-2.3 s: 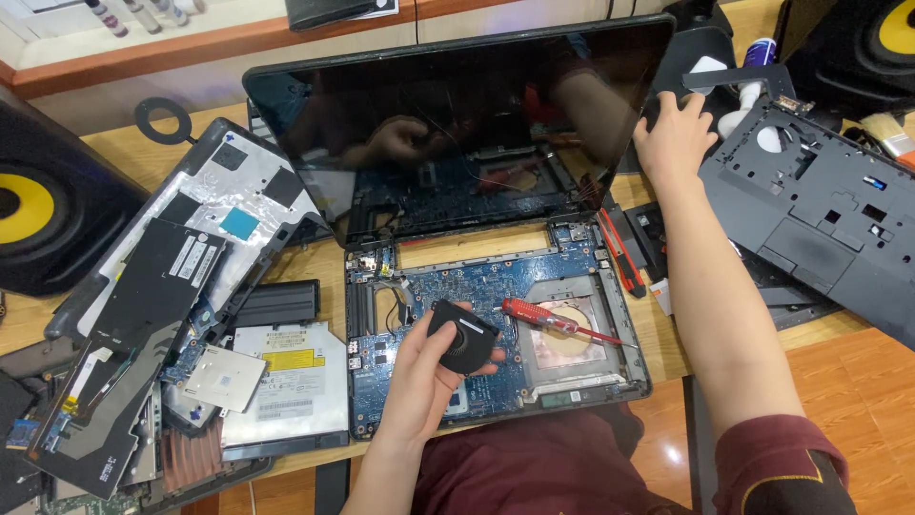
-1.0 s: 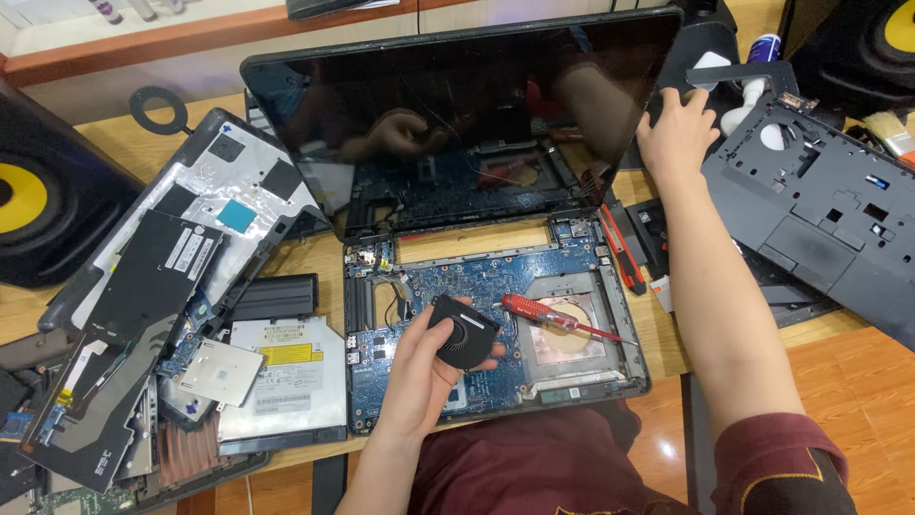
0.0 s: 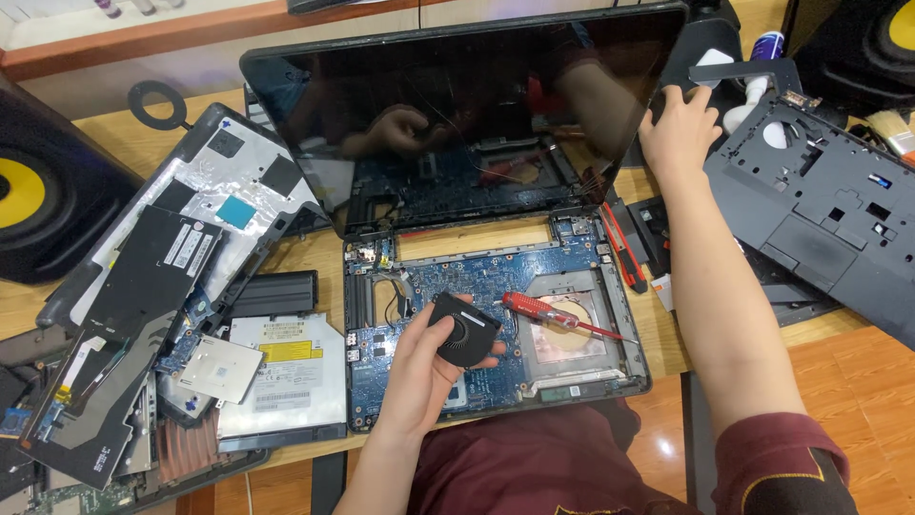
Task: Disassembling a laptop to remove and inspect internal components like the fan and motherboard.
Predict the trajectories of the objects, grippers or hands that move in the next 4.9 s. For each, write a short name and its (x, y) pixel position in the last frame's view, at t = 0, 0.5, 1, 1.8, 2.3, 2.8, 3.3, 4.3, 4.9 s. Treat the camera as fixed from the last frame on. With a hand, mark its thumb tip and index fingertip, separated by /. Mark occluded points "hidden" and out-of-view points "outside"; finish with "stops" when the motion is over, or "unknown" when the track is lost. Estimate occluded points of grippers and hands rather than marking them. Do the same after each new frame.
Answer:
black laptop cooling fan: (463, 330) (464, 330) (464, 329) (466, 329) (466, 328) (469, 323) (488, 333) (513, 332) (524, 330)
black computer mouse with green logo: (663, 106) (663, 106) (663, 106) (663, 106) (663, 105) (660, 111) (606, 193) stops
left hand: (446, 318)/(471, 300) (445, 318)/(470, 300) (446, 318)/(471, 300) (447, 318)/(471, 300) (447, 318)/(471, 300) (462, 322)/(474, 295) (470, 319)/(493, 300) (480, 335)/(501, 292) (479, 321)/(508, 299)
right hand: (647, 114)/(668, 94) (646, 114)/(667, 94) (646, 114)/(666, 94) (646, 115)/(667, 94) (646, 113)/(666, 92) (638, 117)/(666, 91) (674, 142)/(679, 116) (545, 361)/(544, 327) (520, 362)/(546, 290)

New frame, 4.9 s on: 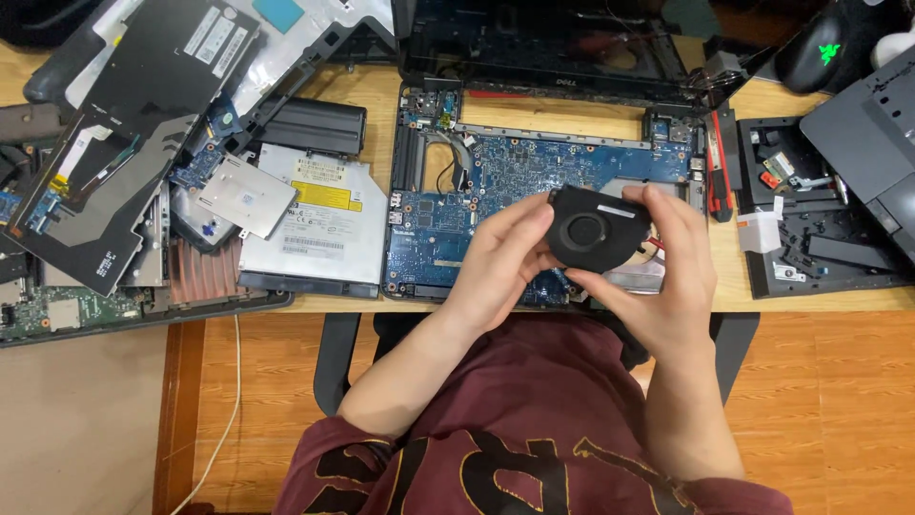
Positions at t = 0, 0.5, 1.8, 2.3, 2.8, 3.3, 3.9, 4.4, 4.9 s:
black laptop cooling fan: (596, 230) (578, 225) (361, 179) (338, 189) stops
red screwdriver: (656, 242) (656, 242) (638, 227) (734, 249) (657, 244) (633, 223) (628, 223) (627, 226) (614, 233)
blue laptop motherboard: (518, 183) (518, 183) (518, 183) (518, 183) (520, 211) (528, 211) (526, 214) (523, 216) (526, 221)
left hand: (542, 208)/(579, 193) (553, 198)/(575, 188) (401, 234)/(395, 194) (544, 289)/(551, 248) (570, 222)/(586, 155) (585, 204)/(598, 148) (579, 204)/(598, 142) (580, 199)/(607, 127) (579, 196)/(626, 117)
right hand: (571, 266)/(650, 189) (612, 257)/(627, 208) (661, 244)/(661, 216) (728, 255)/(718, 230) (647, 260)/(644, 229) (633, 245)/(638, 220) (625, 244)/(625, 219) (634, 255)/(631, 230) (576, 249)/(584, 258)

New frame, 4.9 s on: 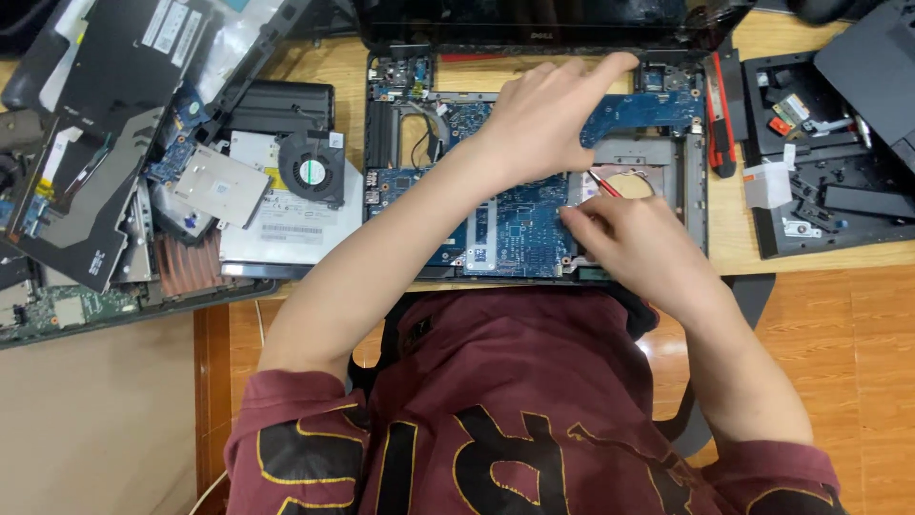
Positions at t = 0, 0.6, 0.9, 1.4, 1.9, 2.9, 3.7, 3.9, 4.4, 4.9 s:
red screwdriver: (610, 190) (599, 184) (596, 190) (603, 192) (645, 224) (645, 232) stops
blue laptop motherboard: (515, 183) (488, 168) (480, 169) (477, 161) (485, 167) (486, 176) (499, 203) (530, 227) (605, 175) (671, 163)
left hand: (580, 149)/(628, 52) (592, 138)/(610, 93) (583, 143)/(589, 127) (561, 230)/(571, 158) (497, 290)/(514, 259) (484, 257)/(511, 217) (497, 285)/(511, 249) (508, 311)/(524, 280) (533, 283)/(565, 253) (472, 140)/(478, 105)
right hand: (571, 210)/(584, 218) (565, 213)/(587, 217) (563, 216)/(580, 221) (563, 211)/(578, 209) (554, 199)/(582, 209) (584, 293)/(586, 263) (601, 292)/(600, 273) (624, 278)/(621, 250) (649, 228)/(638, 196) (709, 232)/(706, 190)

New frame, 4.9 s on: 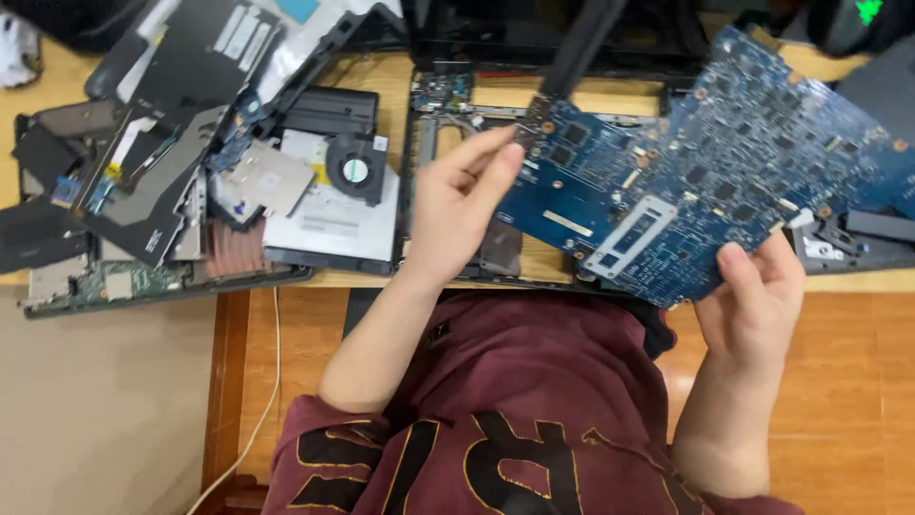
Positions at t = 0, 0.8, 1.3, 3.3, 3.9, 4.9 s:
red screwdriver: (671, 242) (671, 242) (671, 242) (769, 190) hidden hidden
blue laptop motherboard: (701, 172) (706, 180) (876, 174) outside (834, 166) (817, 175)
left hand: (510, 154)/(516, 124) (496, 164)/(516, 150) (572, 236)/(583, 216) (728, 206)/(740, 186) (753, 226)/(760, 205) (707, 206)/(714, 192)
right hand: (730, 248)/(727, 210) (735, 255)/(732, 213) outside outside (898, 242)/(873, 201) (879, 243)/(857, 207)

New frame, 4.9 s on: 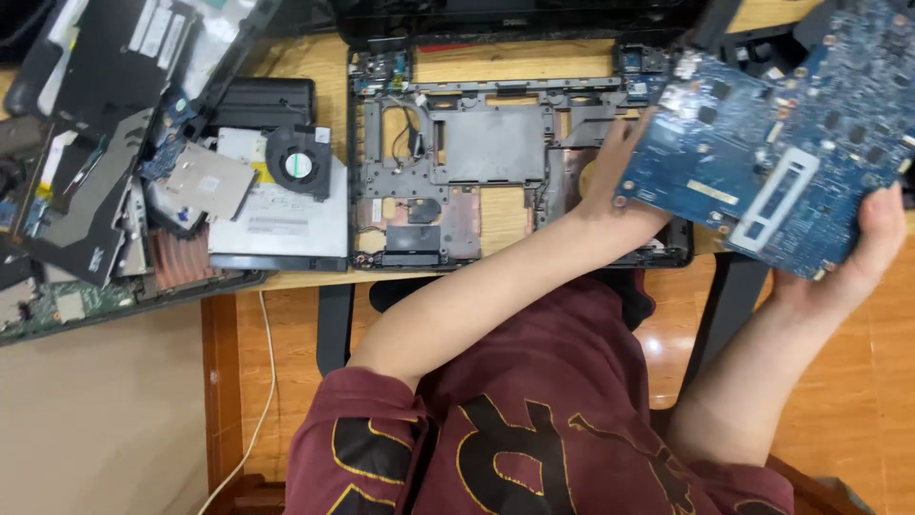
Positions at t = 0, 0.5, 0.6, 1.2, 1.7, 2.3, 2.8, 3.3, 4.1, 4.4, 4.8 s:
blue laptop motherboard: (815, 132) (677, 154) (658, 138) (230, 170) (124, 125) (112, 110) (107, 119) stops
left hand: (693, 174)/(700, 158) (555, 144)/(586, 100) (542, 162)/(565, 115) (80, 241)/(82, 173) (38, 184)/(46, 155) (22, 175)/(7, 181) (476, 290)/(484, 264) (480, 297)/(484, 271) (579, 230)/(591, 178) (596, 227)/(612, 164) (590, 211)/(609, 164)

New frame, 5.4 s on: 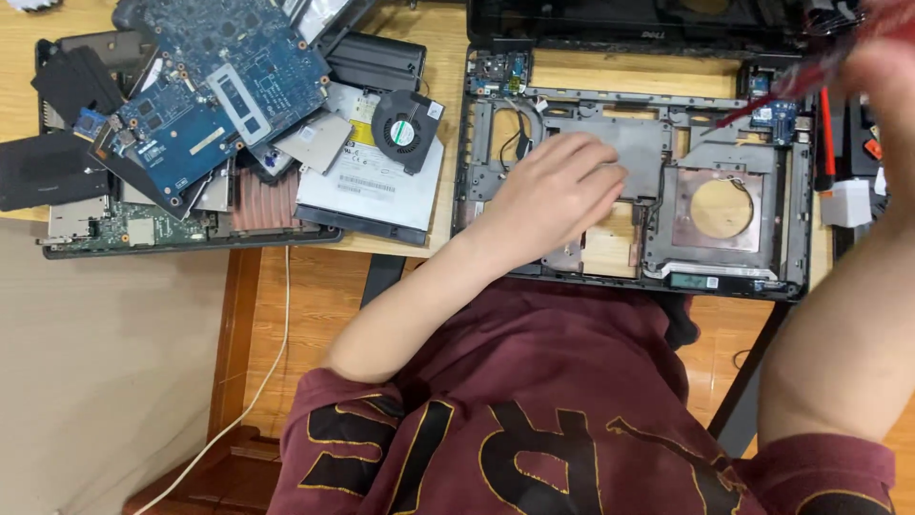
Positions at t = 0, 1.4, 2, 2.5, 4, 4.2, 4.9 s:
red screwdriver: (801, 79) (880, 52) (806, 134) (777, 120) (781, 135) stops
left hand: (618, 197)/(617, 180) (710, 131)/(710, 116) (664, 165)/(659, 153) (649, 162)/(646, 152) (649, 171)/(644, 164) stops
right hand: (891, 72)/(859, 63) outside/(910, 5) outside outside outside outside outside

